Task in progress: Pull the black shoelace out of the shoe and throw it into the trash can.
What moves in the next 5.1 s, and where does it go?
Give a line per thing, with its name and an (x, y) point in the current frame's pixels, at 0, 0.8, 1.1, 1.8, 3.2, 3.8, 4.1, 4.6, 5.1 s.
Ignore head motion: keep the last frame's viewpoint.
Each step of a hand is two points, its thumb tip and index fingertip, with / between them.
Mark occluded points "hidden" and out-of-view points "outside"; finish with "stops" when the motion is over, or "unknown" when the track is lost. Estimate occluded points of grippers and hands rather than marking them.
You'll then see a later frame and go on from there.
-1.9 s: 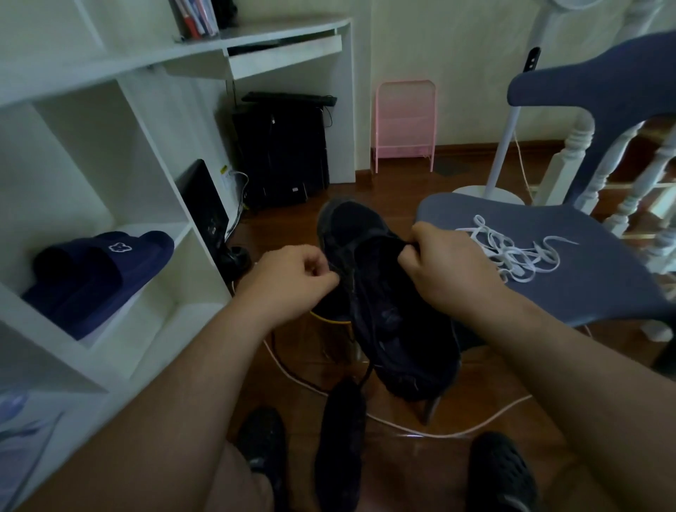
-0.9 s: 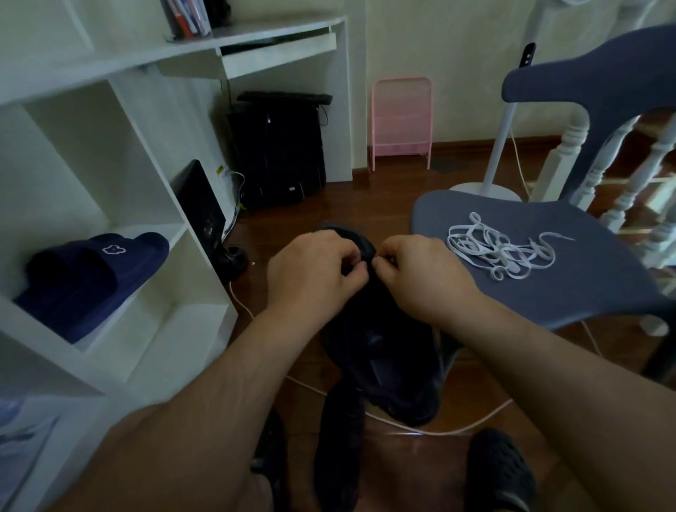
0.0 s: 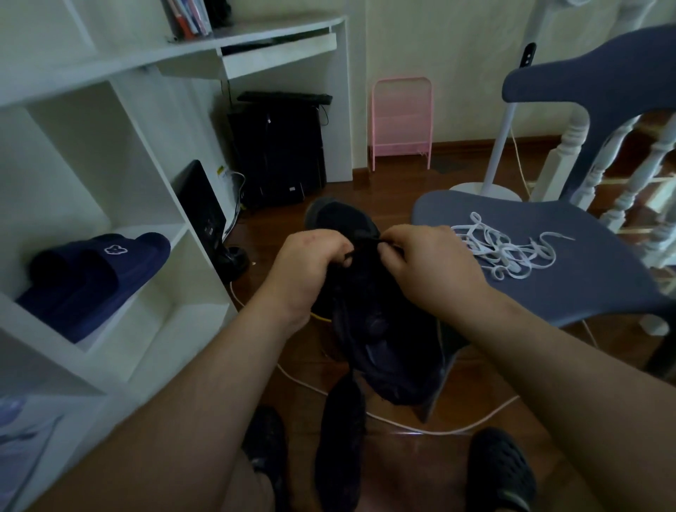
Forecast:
black sneaker: (378, 306) (383, 287) (376, 298) (375, 301) (393, 287) (376, 303) (398, 289) (382, 282) (404, 264)
black shoelace: (357, 259) (355, 291) (360, 264) (358, 278) (368, 349) (347, 271) (331, 284) (348, 264) (307, 317)
left hand: (343, 253)/(346, 269) (345, 282)/(342, 285) (360, 242)/(361, 251) (358, 252)/(356, 267) (368, 337)/(362, 349) (340, 254)/(334, 266) (310, 287)/(297, 298) (347, 243)/(348, 234) (309, 310)/(295, 317)
right hand: (380, 241)/(384, 249) (396, 228)/(402, 243) (383, 241)/(389, 253) (384, 244)/(395, 261) (409, 232)/(412, 245) (383, 244)/(393, 260) (413, 229)/(418, 245) (398, 226)/(403, 240) (427, 210)/(429, 229)

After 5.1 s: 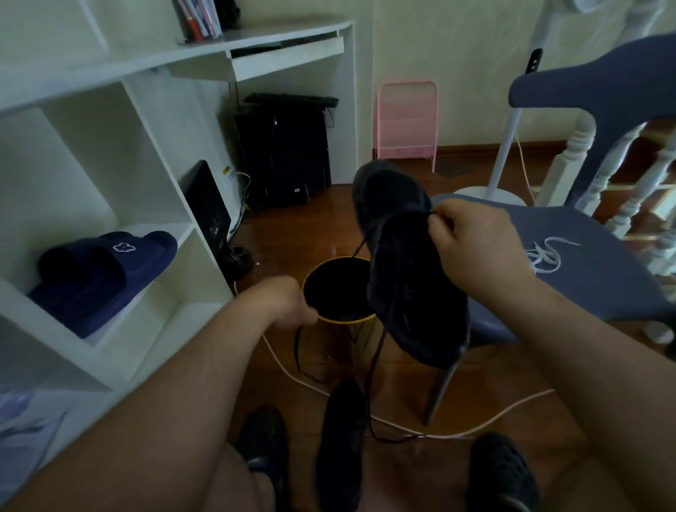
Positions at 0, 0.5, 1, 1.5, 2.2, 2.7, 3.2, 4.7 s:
black sneaker: (410, 266) (391, 283) (406, 273) (396, 283) (390, 289) (397, 297) (392, 299) (410, 480)
black shoelace: (312, 317) (357, 268) (323, 309) (349, 280) (353, 278) (297, 337) (321, 257) (397, 283)
left hand: (314, 310)/(300, 317) (356, 246)/(357, 251) (328, 273)/(326, 279) (348, 253)/(349, 263) (349, 244)/(350, 251) (312, 306)/(297, 319) (311, 249)/(302, 267) (373, 231)/(380, 252)
right hand: (433, 213)/(435, 232) (410, 228)/(410, 240) (429, 218)/(434, 237) (417, 225)/(421, 243) (403, 233)/(406, 246) (405, 242)/(413, 259) (406, 241)/(409, 257) (368, 346)/(367, 353)

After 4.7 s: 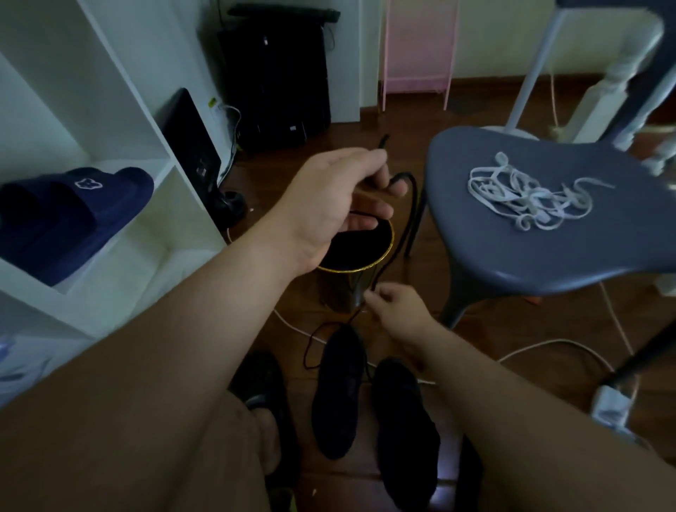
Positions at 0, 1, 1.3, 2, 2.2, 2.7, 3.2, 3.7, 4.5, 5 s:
black shoelace: (404, 227) (362, 188) (307, 189) (302, 201) (346, 221) (386, 206) (348, 217) (398, 223) hidden hidden
left hand: (378, 158)/(386, 185) (342, 151)/(359, 153) (246, 114)/(266, 117) (239, 128)/(258, 133) (335, 168)/(351, 213) (375, 163)/(394, 190) (336, 229)/(326, 252) (407, 198)/(424, 207) (347, 223)/(341, 216) (360, 239)/(368, 237)
right hand: (367, 296)/(366, 303) (371, 180)/(364, 206) (365, 315)/(364, 316) (388, 295)/(398, 304) (356, 184)/(352, 201) (399, 142)/(376, 177) (364, 156)/(368, 201) (420, 141)/(387, 174) (399, 307)/(388, 303) (401, 373)/(394, 361)

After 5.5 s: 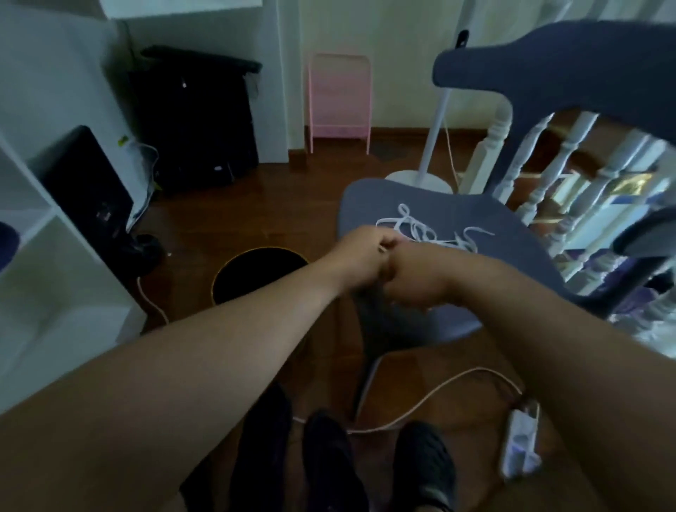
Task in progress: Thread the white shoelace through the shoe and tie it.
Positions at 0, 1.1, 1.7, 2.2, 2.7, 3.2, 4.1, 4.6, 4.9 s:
white shoelace: (412, 234) (296, 248) (309, 273) (262, 210) (327, 347) (333, 266) (228, 213) (240, 261) (264, 307)
left hand: (398, 257)/(408, 258) (251, 163)/(248, 149) (314, 207)/(318, 217) (146, 178)/(128, 198) (328, 227)/(327, 217) (325, 237)/(326, 257) (166, 191)/(141, 213) (189, 196)/(166, 233) (282, 237)/(277, 267)
right hand: (391, 292)/(394, 300) (426, 249)/(417, 248) (326, 240)/(323, 250) (427, 255)/(426, 268) (367, 243)/(352, 241) (405, 264)/(406, 272) (413, 262)/(414, 268) (398, 271)/(385, 257) (273, 243)/(259, 226)

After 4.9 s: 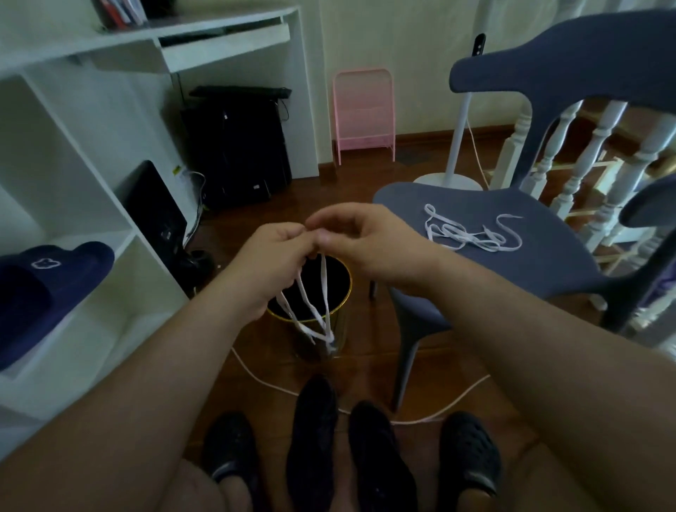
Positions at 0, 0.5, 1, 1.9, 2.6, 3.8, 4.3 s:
black sneaker: (380, 459) (380, 459) (380, 459) (380, 459) (366, 452) (257, 246) (268, 253)
white shoelace: (313, 296) (287, 314) (281, 298) (375, 367) (375, 401) (284, 221) (247, 324)
left hand: (326, 234)/(324, 257) (309, 237)/(310, 264) (250, 269)/(224, 269) (369, 431)/(366, 433) (363, 429)/(365, 423) (279, 253)/(279, 248) (283, 256)/(273, 238)
right hand: (320, 238)/(308, 226) (302, 268)/(297, 268) (369, 242)/(367, 244) (376, 301)/(362, 293) (371, 355)/(372, 364) (346, 224)/(356, 251) (330, 225)/(334, 247)

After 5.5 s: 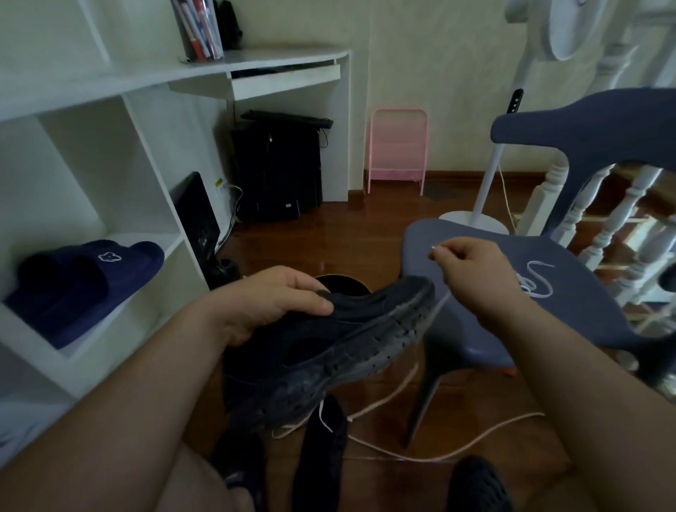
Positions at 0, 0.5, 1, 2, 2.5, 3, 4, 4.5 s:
black sneaker: (327, 346) (336, 321) (353, 268) (349, 243) (356, 279) (352, 292) (372, 303) (368, 315)
white shoelace: (391, 393) (393, 397) (364, 403) (369, 395) (368, 389) (362, 412) (367, 266) (383, 291)
left hand: (326, 315)/(338, 316) (343, 298)/(340, 270) (365, 286)/(344, 234) (368, 283)/(354, 228) (366, 253)/(373, 260) (368, 270)/(376, 281) (365, 275)/(363, 292) (381, 301)/(378, 312)
right hand: (435, 245)/(426, 257) (413, 249)/(405, 249) (377, 256)/(373, 257) (370, 265)/(375, 229) (380, 272)/(366, 245) (379, 272)/(377, 257) (400, 276)/(371, 248) (387, 287)/(373, 289)

